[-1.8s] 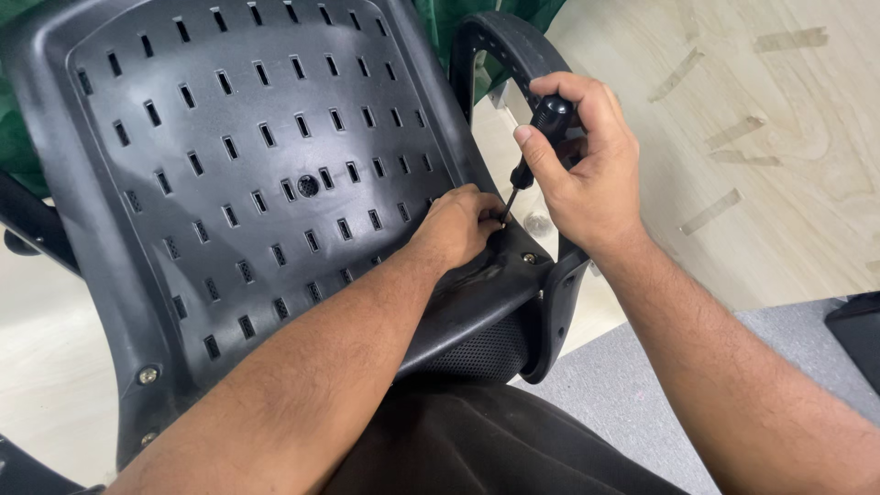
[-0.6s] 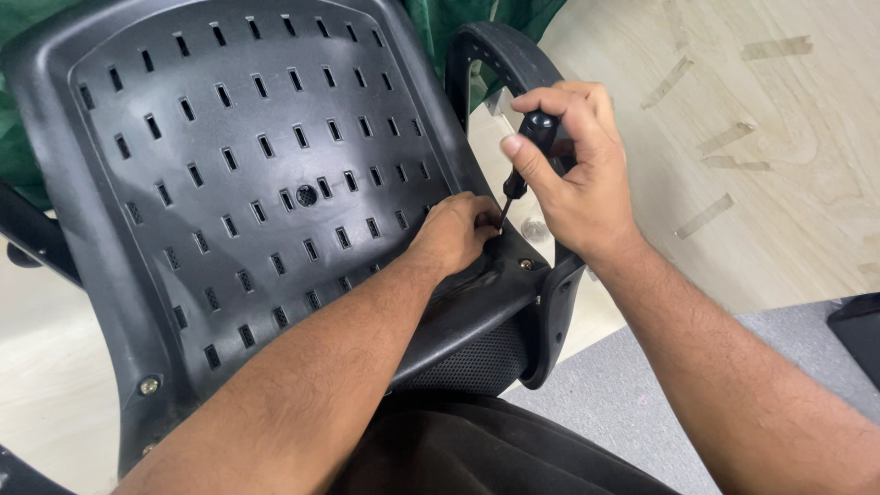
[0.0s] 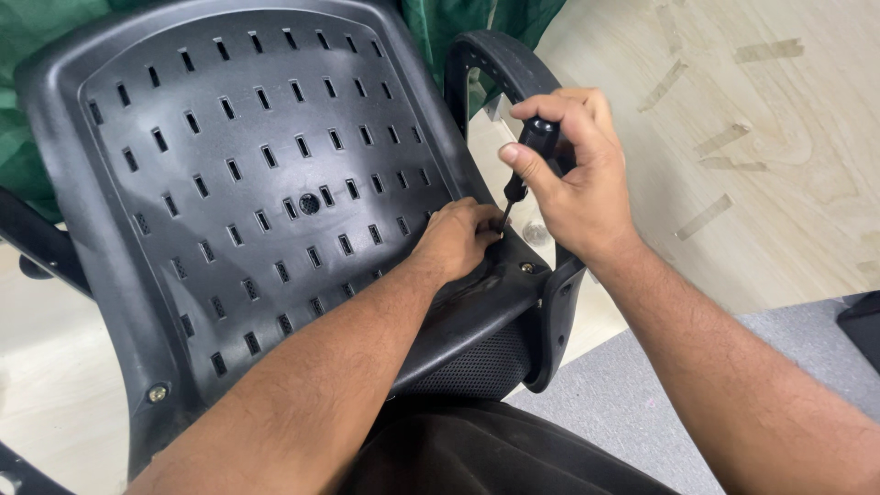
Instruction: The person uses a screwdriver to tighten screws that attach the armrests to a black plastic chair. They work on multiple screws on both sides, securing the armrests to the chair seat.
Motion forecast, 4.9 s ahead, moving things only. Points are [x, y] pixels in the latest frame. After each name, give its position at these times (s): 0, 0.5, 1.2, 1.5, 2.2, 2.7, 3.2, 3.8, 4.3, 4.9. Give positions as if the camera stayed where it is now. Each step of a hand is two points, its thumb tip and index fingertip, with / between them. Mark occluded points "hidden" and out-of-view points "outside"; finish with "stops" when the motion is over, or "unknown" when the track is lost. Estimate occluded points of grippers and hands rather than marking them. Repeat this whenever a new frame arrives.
right hand: [512, 152]/[525, 120] [539, 146]/[532, 110] [532, 141]/[530, 104] [519, 143]/[528, 108] [527, 143]/[530, 107] [531, 132]/[541, 89] [526, 144]/[535, 114] [532, 133]/[545, 84] [522, 149]/[530, 118] [523, 147]/[534, 110]

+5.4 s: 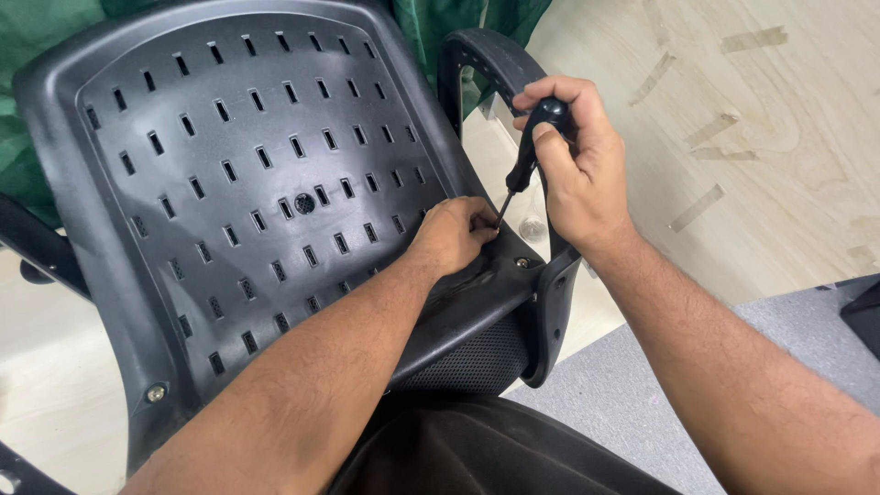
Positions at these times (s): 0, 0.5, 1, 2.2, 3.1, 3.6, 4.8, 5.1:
right hand: [540, 128]/[532, 92] [520, 124]/[526, 92] [517, 123]/[524, 95] [534, 118]/[535, 88] [547, 113]/[535, 87] [529, 113]/[533, 85] [535, 126]/[535, 86] [533, 128]/[536, 85]

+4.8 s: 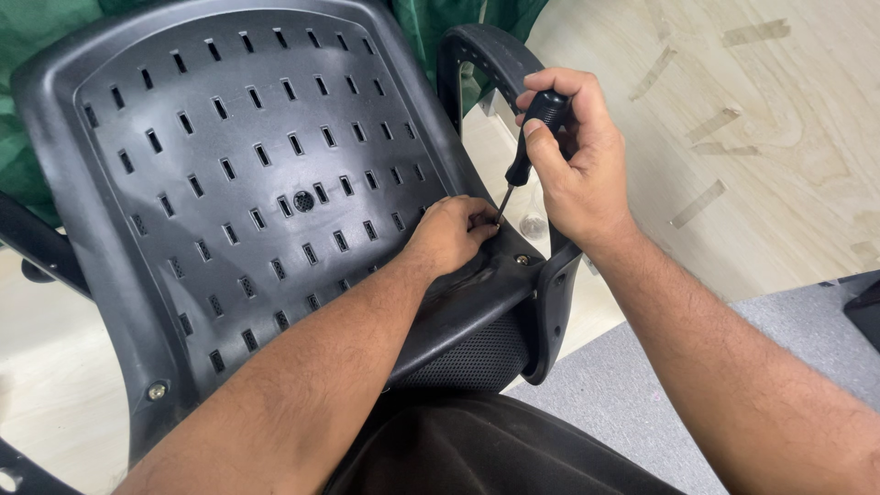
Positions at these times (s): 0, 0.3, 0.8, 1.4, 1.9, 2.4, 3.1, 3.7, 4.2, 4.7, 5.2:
right hand: [533, 126]/[532, 85] [531, 128]/[533, 85] [533, 128]/[535, 86] [516, 119]/[527, 85] [518, 127]/[529, 93] [527, 110]/[536, 72] [523, 124]/[535, 93] [540, 113]/[541, 80] [535, 104]/[529, 73] [531, 109]/[536, 80] [536, 107]/[545, 64]

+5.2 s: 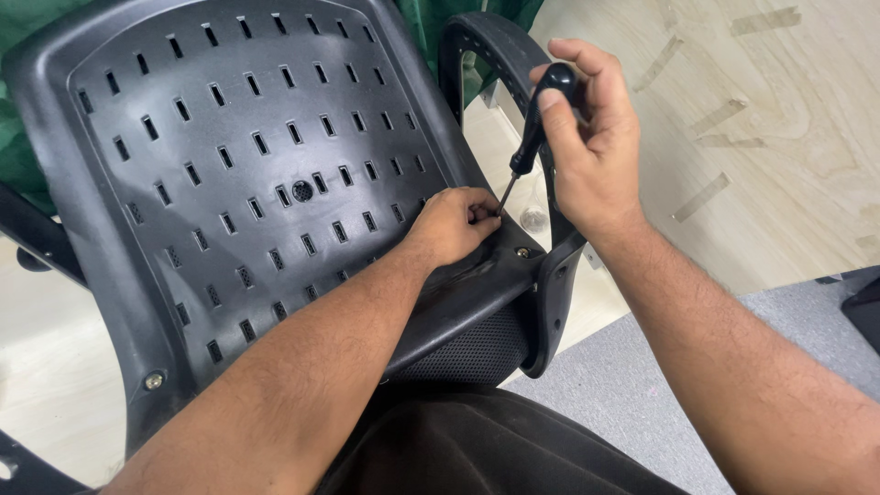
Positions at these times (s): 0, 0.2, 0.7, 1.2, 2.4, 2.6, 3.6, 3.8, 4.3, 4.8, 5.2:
black-handled screwdriver: [535, 135] [536, 139] [531, 138] [529, 143] [529, 134] [551, 123] [573, 170] stops
metal screw: [498, 214] [501, 213] [499, 214] [499, 214] [495, 214] [473, 208] hidden hidden hidden hidden hidden
right hand: [544, 95]/[554, 50] [530, 108]/[542, 73] [544, 100]/[542, 60] [521, 117]/[539, 79] [512, 119]/[540, 52] [566, 90]/[618, 30] [588, 78]/[611, 36] [584, 80]/[606, 39] stops

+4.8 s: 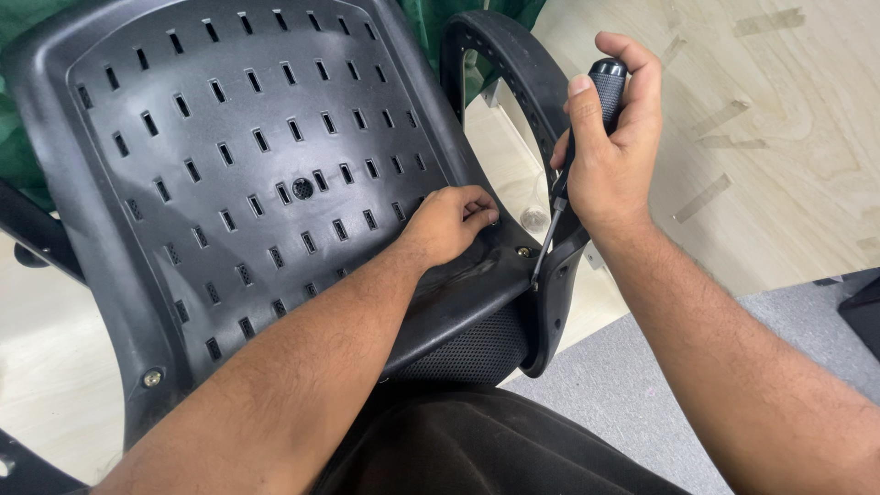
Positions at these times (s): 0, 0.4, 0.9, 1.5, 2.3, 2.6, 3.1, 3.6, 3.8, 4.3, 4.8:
black-handled screwdriver: [572, 172] [572, 171] [574, 169] [620, 169] [624, 189] [640, 180] [603, 179] [572, 187] [569, 185] [559, 180] [573, 185]
left hand: [494, 218]/[492, 213] [492, 219]/[492, 215] [473, 202]/[485, 212] [517, 272]/[522, 264] [525, 271]/[516, 241] [532, 291]/[517, 247] [521, 287]/[509, 244] [524, 290]/[517, 246] stops
right hand: [582, 82]/[603, 41] [583, 82]/[603, 43] [590, 78]/[605, 47] [671, 90]/[686, 67] [639, 142]/[693, 106] [666, 135]/[712, 98] [617, 148]/[662, 98] [560, 172]/[599, 127] [554, 171]/[595, 123] [561, 175]/[586, 122] [564, 168]/[603, 123]

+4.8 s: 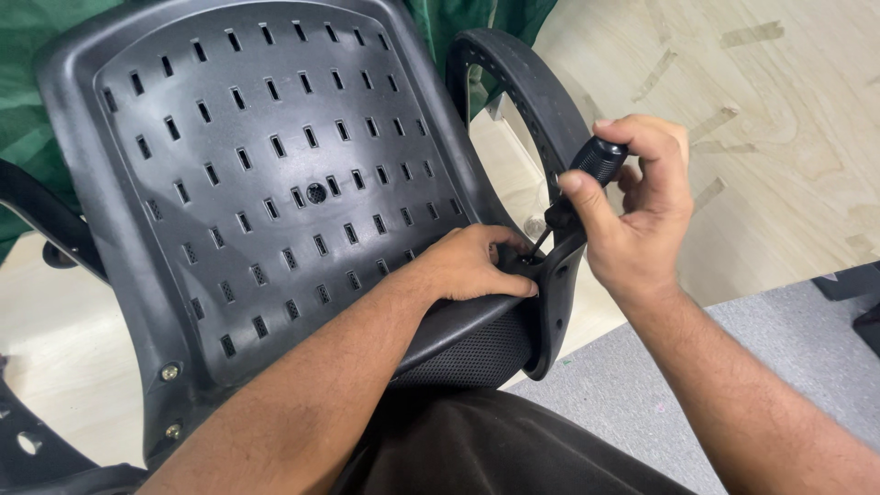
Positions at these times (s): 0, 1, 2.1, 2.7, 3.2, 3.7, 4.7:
black-handled screwdriver: [576, 191] [573, 176] [573, 175] [573, 167] stops
left hand: [529, 299]/[524, 250] [529, 299]/[523, 251] [530, 298]/[524, 252] [530, 295]/[523, 250] [529, 295]/[522, 248] [513, 254]/[525, 247] [515, 251]/[523, 248]
right hand: [567, 174]/[604, 132] [590, 143]/[607, 98] [594, 133]/[599, 91] [575, 121]/[617, 83] [594, 132]/[604, 86] [572, 126]/[605, 96] [583, 127]/[614, 78]

